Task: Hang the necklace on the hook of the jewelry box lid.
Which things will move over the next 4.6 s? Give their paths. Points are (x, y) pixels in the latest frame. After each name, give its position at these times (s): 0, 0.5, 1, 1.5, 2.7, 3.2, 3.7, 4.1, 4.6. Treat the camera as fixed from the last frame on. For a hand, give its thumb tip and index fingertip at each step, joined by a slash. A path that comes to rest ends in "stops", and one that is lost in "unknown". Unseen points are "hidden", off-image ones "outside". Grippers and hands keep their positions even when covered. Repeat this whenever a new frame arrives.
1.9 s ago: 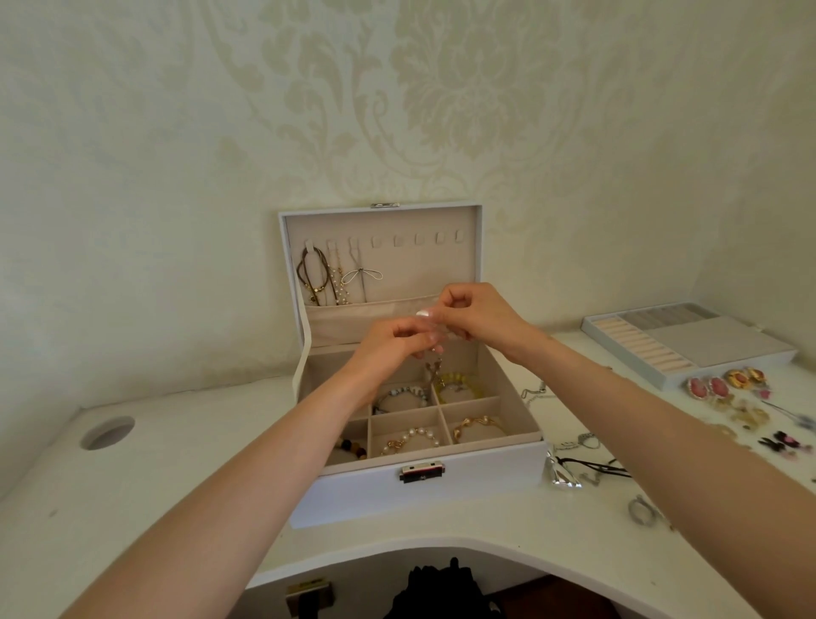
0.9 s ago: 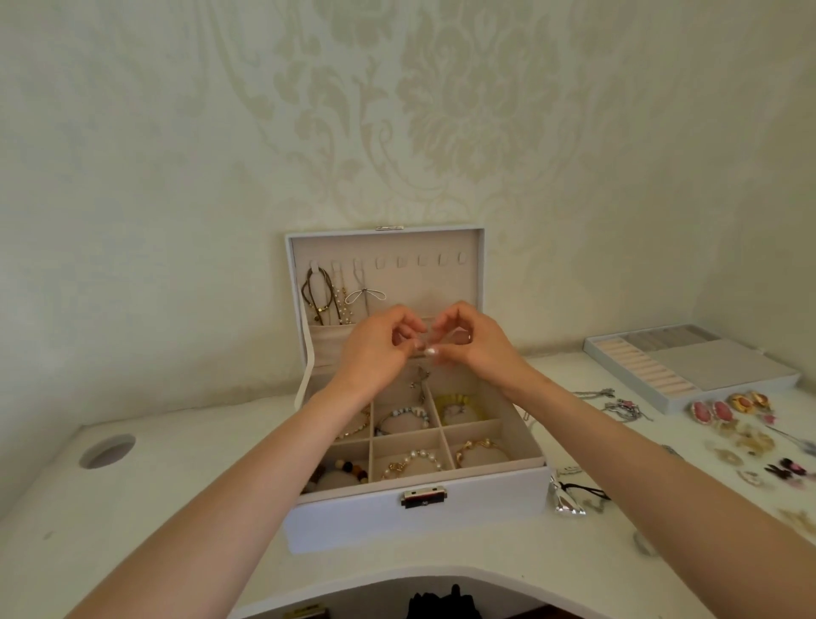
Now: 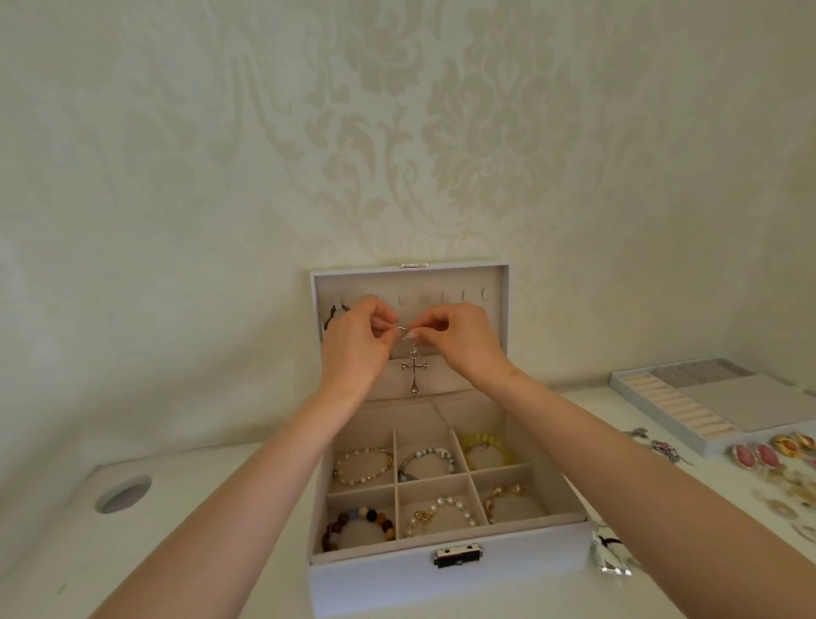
silver cross pendant necklace: (413, 366) (410, 339) (410, 333) (411, 337) (407, 336) (408, 338) (403, 334) (407, 333) (410, 341)
left hand: (400, 329)/(396, 321) (389, 288)/(382, 292) (392, 315)/(386, 306) (393, 325)/(386, 319) (406, 352)/(405, 345) (412, 367)/(403, 352) (383, 342)/(383, 347) (391, 332)/(380, 341) (382, 337)/(378, 354)
right hand: (408, 333)/(407, 330) (408, 284)/(411, 298) (413, 317)/(413, 326) (424, 332)/(425, 334) (419, 367)/(410, 359) (418, 363)/(417, 367) (414, 345)/(415, 348) (421, 336)/(420, 337) (427, 346)/(429, 339)

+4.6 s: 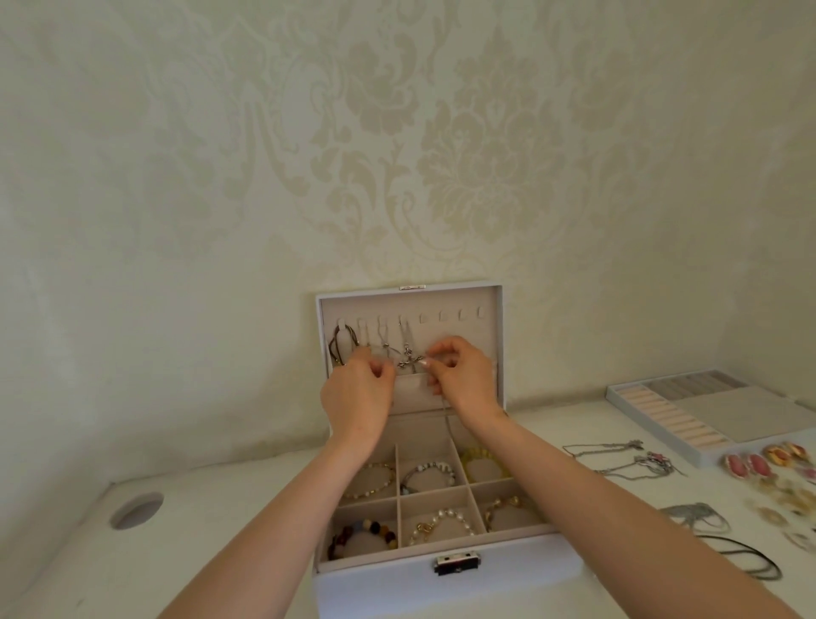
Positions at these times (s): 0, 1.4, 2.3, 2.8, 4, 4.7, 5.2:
silver beaded chain necklace: (604, 448) (604, 448) (604, 448) (604, 448) (593, 467) (558, 425) (553, 425)
left hand: (384, 355)/(380, 371) (429, 397)/(436, 366) (432, 398)/(436, 364) (507, 419)/(515, 400) (511, 423)/(509, 408) (487, 394)/(490, 405) (488, 388)/(490, 394)
right hand: (426, 362)/(428, 356) (452, 331)/(448, 332) (461, 381)/(443, 365) (535, 399)/(521, 398) (526, 399)/(531, 401) (503, 355)/(500, 364) (489, 366)/(492, 362)

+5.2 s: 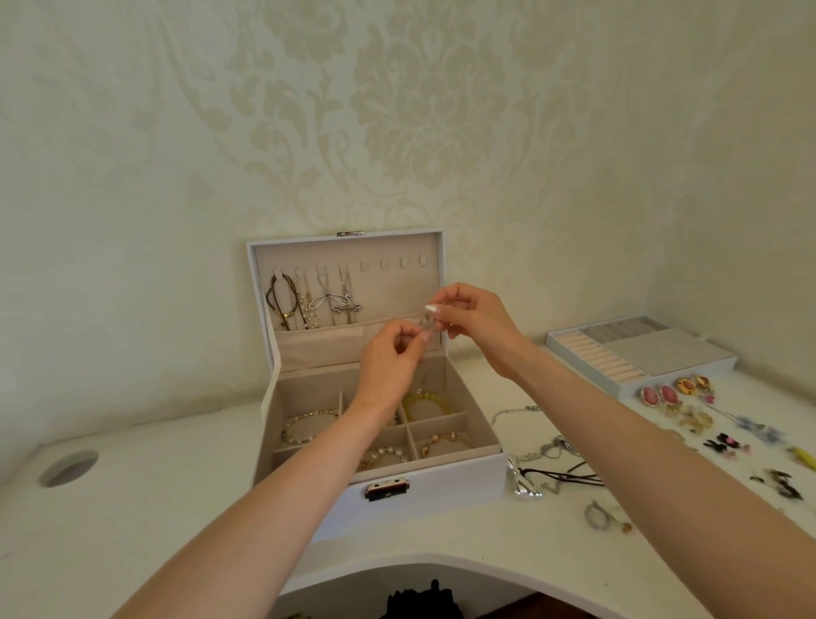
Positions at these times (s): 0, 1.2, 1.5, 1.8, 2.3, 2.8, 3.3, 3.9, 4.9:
silver beaded chain necklace: (426, 328) (429, 362) (416, 352) (394, 364) (414, 342) (388, 334) (377, 329) (367, 276) (366, 287)
left hand: (427, 333)/(428, 338) (429, 352)/(439, 343) (400, 331)/(408, 321) (392, 329)/(395, 318) (414, 330)/(419, 313) (372, 310)/(374, 291) (373, 316)/(375, 316) (347, 254)/(342, 264) (363, 308)/(362, 311)
right hand: (427, 311)/(430, 307) (424, 315)/(411, 303) (425, 335)/(413, 320) (430, 356)/(420, 349) (413, 352)/(393, 331) (389, 318)/(380, 329) (389, 297)/(393, 305) (374, 251)/(391, 264) (393, 321)/(376, 315)

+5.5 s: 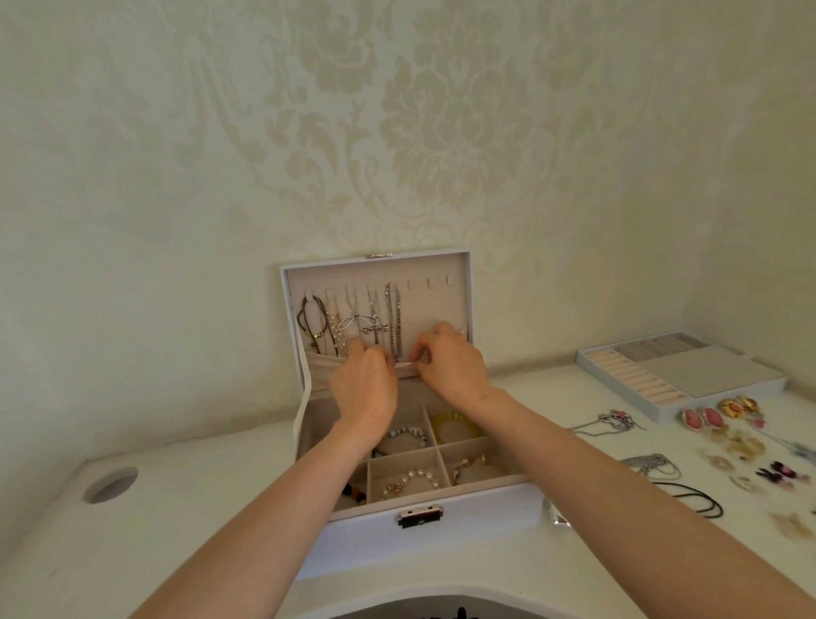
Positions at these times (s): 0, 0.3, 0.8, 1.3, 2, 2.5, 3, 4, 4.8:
silver necklace with pink charm: (612, 422) (612, 422) (612, 422) (612, 422) (551, 438) (507, 394) (502, 396) (462, 409) (479, 389)
left hand: (385, 353)/(382, 351) (395, 343)/(390, 342) (496, 380)/(493, 373) (505, 390)/(508, 387) (500, 397)/(493, 392) (464, 353)/(460, 363) (430, 330)/(434, 349) (418, 349)/(422, 350) (431, 392)/(434, 397)
right hand: (420, 357)/(411, 355) (431, 345)/(420, 341) (508, 396)/(505, 388) (516, 434)/(514, 431) (499, 338)/(501, 350) (481, 391)/(467, 371) (473, 376)/(467, 370) (446, 362)/(432, 351) (481, 319)/(473, 299)

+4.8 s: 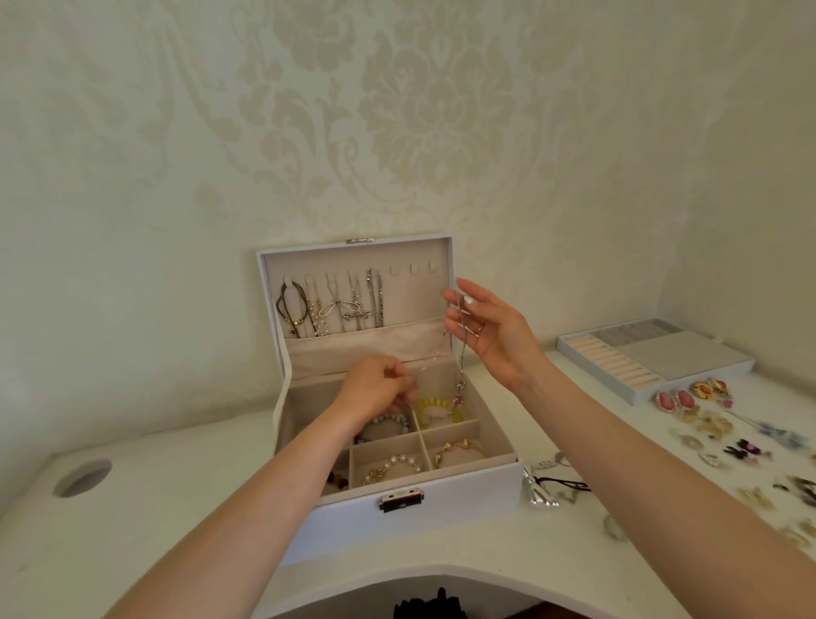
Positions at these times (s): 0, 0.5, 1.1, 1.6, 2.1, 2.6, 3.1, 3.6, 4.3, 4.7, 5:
silver necklace with pink charm: (459, 373) (414, 374) (405, 380) (404, 380) (414, 377) (420, 377) (426, 331) (431, 295) stops
left hand: (414, 378)/(417, 383) (414, 353)/(422, 354) (396, 341)/(404, 338) (406, 343)/(412, 339) (399, 352)/(411, 344) (407, 351)/(415, 340) (417, 301)/(418, 301) (417, 260)/(411, 267) (420, 257)/(415, 264) (417, 262)/(413, 268) (420, 266)/(415, 274)
right hand: (464, 305)/(456, 284) (428, 327)/(408, 316) (426, 346)/(417, 333) (435, 338)/(437, 343) (461, 341)/(462, 349) (427, 369)/(407, 344) (429, 306)/(427, 303) (440, 263)/(446, 267) (444, 261)/(445, 259) (446, 260)/(448, 262) (446, 266)/(445, 267)

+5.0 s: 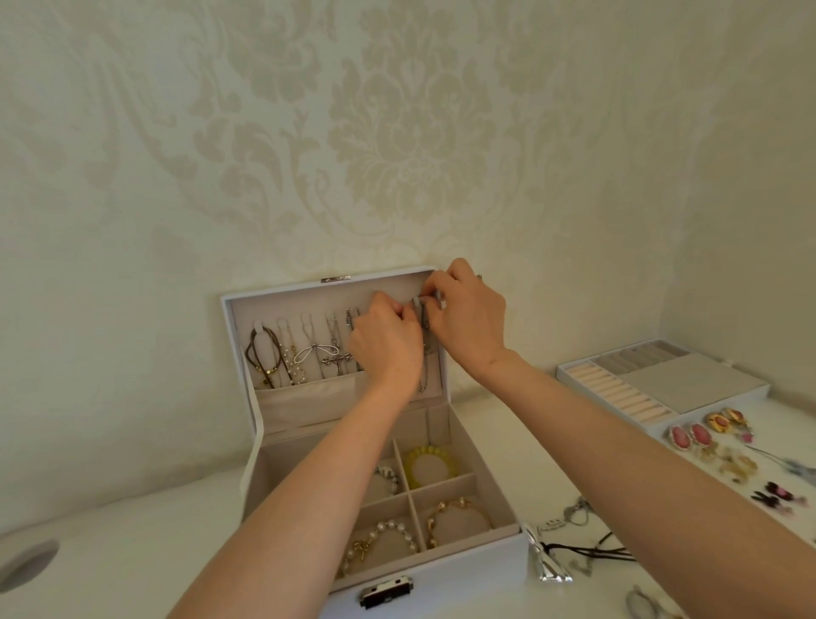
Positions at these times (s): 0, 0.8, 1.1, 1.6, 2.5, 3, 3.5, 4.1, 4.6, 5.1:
long silver chain with ring pendant: (569, 514) (569, 514) (569, 514) (569, 514) (569, 514) (569, 514) (569, 514) (569, 514) (577, 490) (561, 484)
left hand: (404, 302)/(399, 310) (398, 356)/(403, 348) (401, 393)/(422, 354) (400, 399)/(419, 362) (379, 401)/(408, 359) (392, 388)/(404, 367) (416, 386)/(425, 372) (528, 452)/(520, 451) (523, 454)/(515, 458) (496, 443)/(507, 445)
right hand: (432, 300)/(431, 300) (440, 360)/(432, 360) (429, 395)/(408, 384) (404, 405)/(397, 394) (411, 339)/(412, 351) (409, 364)/(404, 363) (445, 369)/(427, 363) (549, 493)/(539, 484) (527, 484)/(536, 466) (530, 465)/(535, 469)

